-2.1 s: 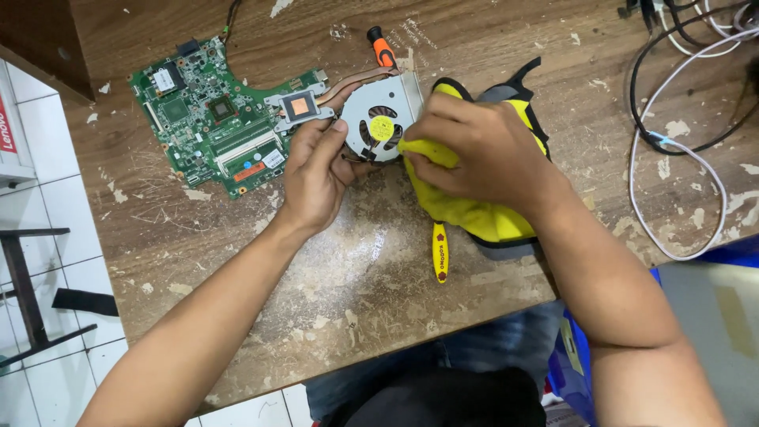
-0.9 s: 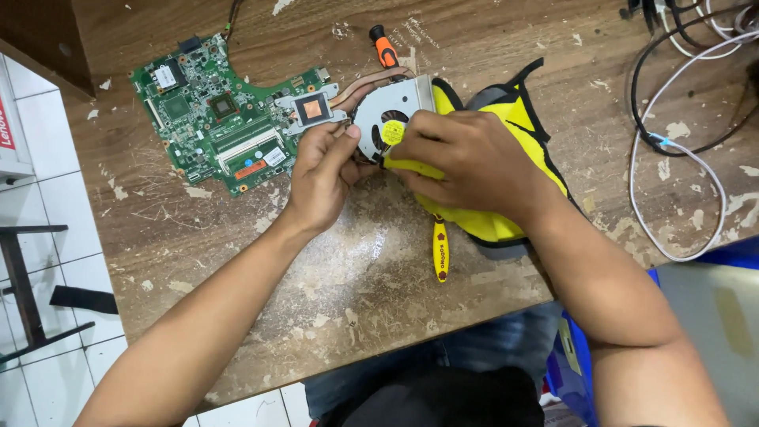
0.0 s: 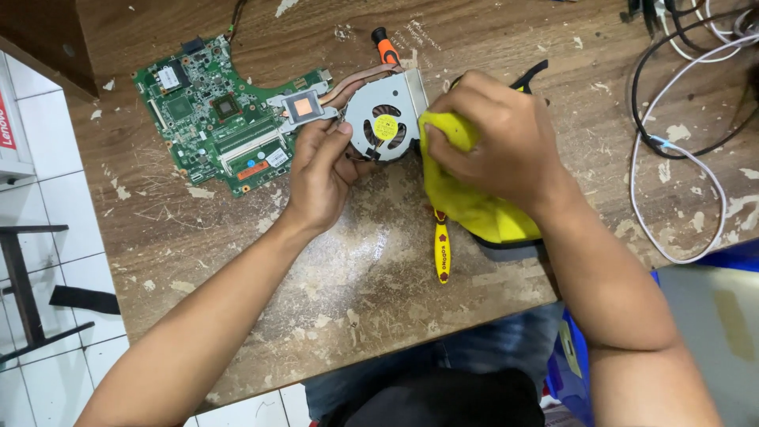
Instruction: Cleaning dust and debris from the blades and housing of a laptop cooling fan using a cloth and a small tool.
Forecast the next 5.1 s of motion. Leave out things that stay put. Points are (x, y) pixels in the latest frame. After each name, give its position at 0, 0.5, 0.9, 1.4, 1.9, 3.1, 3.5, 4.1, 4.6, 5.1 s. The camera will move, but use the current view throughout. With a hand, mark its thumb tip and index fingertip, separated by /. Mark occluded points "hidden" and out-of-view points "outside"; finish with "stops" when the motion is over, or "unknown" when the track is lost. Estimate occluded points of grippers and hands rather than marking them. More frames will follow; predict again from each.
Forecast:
laptop cooling fan with heatsink: (381, 120) (379, 122) (380, 125) (384, 141) (386, 164) (383, 184) (383, 179) (382, 174) stops
left hand: (348, 128)/(355, 86) (343, 137)/(343, 143) (341, 126)/(349, 81) (342, 120)/(352, 104) (350, 125)/(357, 145) (371, 129)/(353, 161) (362, 126)/(363, 157) (359, 124)/(358, 154) (348, 121)/(351, 149) (350, 116)/(358, 141)
right hand: (428, 121)/(436, 118) (440, 136)/(442, 127) (422, 151)/(428, 137) (424, 164)/(428, 155) (432, 183)/(440, 172) (429, 184)/(431, 179) (431, 158)/(426, 153) (425, 152)/(421, 146) (435, 152)/(428, 143) (433, 143)/(434, 135)

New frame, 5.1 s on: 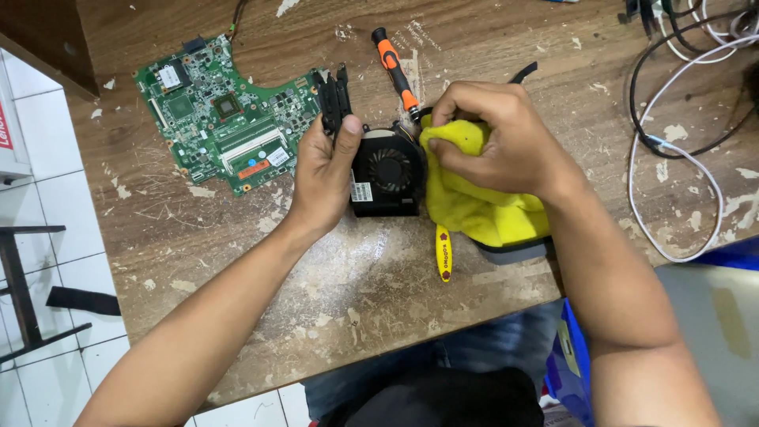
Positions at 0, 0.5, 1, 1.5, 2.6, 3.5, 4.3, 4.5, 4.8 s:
laptop cooling fan with heatsink: (383, 168) (372, 165) (379, 167) (377, 144) (367, 146) stops
yellow microfiber cloth: (483, 190) (483, 192) (509, 191) (530, 169) (559, 135) stops
small black brush tool: (402, 132) (402, 132) (402, 132) (402, 132) (440, 120) (426, 131) (440, 114) (429, 125) (424, 136)
left hand: (352, 115)/(359, 139) (399, 160)/(357, 124) (407, 170)/(374, 121) (396, 157)/(348, 96) (390, 150)/(340, 115) (399, 154)/(348, 122) (386, 149)/(351, 108) (387, 148)/(358, 105) (388, 149)/(372, 98)
right hand: (434, 141)/(436, 133) (416, 177)/(425, 167) (471, 131)/(483, 133) (539, 76)/(534, 53) (426, 129)/(447, 130) (416, 135)/(434, 139) (426, 125)/(449, 126) (415, 137)/(434, 135) (417, 144)/(433, 144)

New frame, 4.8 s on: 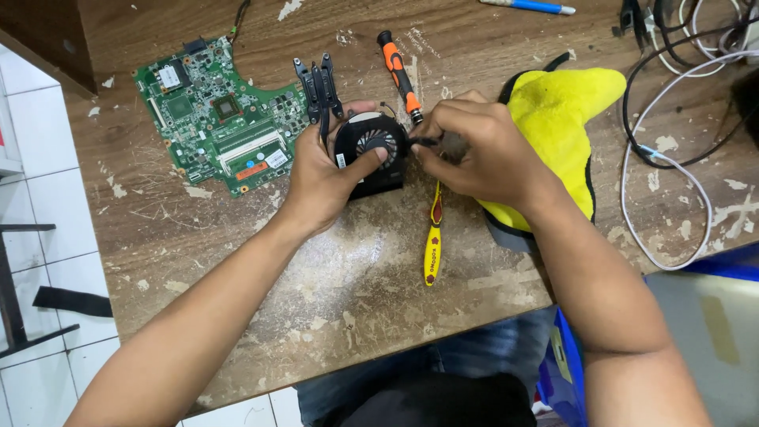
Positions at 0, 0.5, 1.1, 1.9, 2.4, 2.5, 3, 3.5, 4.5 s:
left hand: (387, 154)/(372, 103) (388, 156)/(377, 103) (382, 149)/(369, 98) (380, 144)/(360, 97) (381, 145)/(360, 97) (381, 146)/(360, 97) (380, 144)/(359, 98) (382, 141)/(359, 93) (383, 145)/(364, 100)

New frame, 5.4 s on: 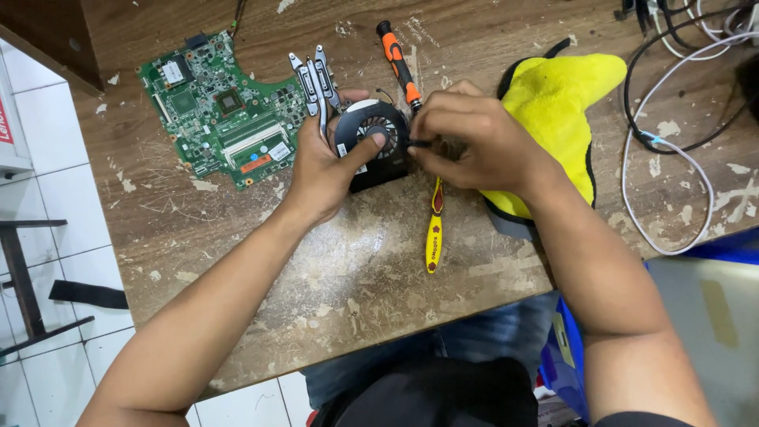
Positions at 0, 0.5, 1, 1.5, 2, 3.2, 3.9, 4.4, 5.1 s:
small black brush tool: (419, 144) (423, 135) (423, 139) (431, 118) (434, 104) (422, 118) stops
right hand: (409, 149)/(429, 145) (414, 139)/(431, 138) (410, 148)/(435, 143) (416, 127)/(441, 126) (419, 116)/(453, 118) (419, 132)/(437, 136) (411, 132)/(432, 135) (411, 125)/(433, 130) (411, 134)/(431, 137)

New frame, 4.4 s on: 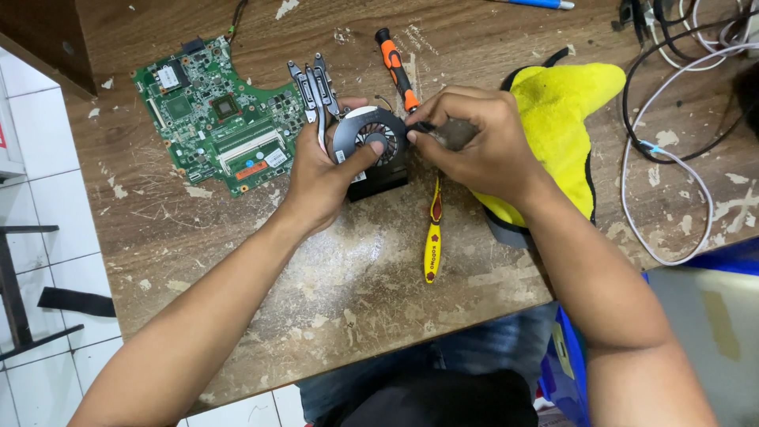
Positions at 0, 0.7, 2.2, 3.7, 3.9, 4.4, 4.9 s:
left hand: (383, 145)/(366, 99) (383, 148)/(367, 101) (389, 152)/(376, 114) stops
right hand: (410, 133)/(433, 139) (410, 142)/(431, 145) (410, 128)/(446, 130) (411, 135)/(436, 138) (412, 137)/(432, 128) (405, 136)/(422, 116) (404, 135)/(418, 118)

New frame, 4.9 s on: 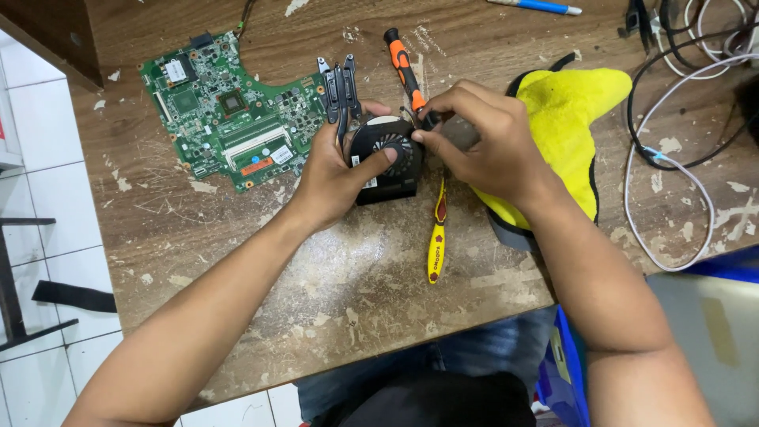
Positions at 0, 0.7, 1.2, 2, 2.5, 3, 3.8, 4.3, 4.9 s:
small black brush tool: (428, 122) (441, 112) (458, 92) (444, 111) (441, 106) (449, 109) (430, 133) (432, 129) (433, 127)
left hand: (396, 150)/(388, 116) (395, 152)/(385, 116) (393, 152)/(383, 115) (389, 148)/(379, 115) (393, 150)/(378, 120) (388, 150)/(376, 120) (376, 151)/(378, 116) (378, 157)/(387, 115) (390, 152)/(388, 113)
right hand: (412, 134)/(427, 117) (424, 137)/(431, 119) (437, 114)/(449, 96) (426, 129)/(431, 117) (426, 127)/(429, 114) (429, 128)/(437, 114) (410, 137)/(422, 133) (415, 136)/(423, 129) (418, 130)/(424, 125)

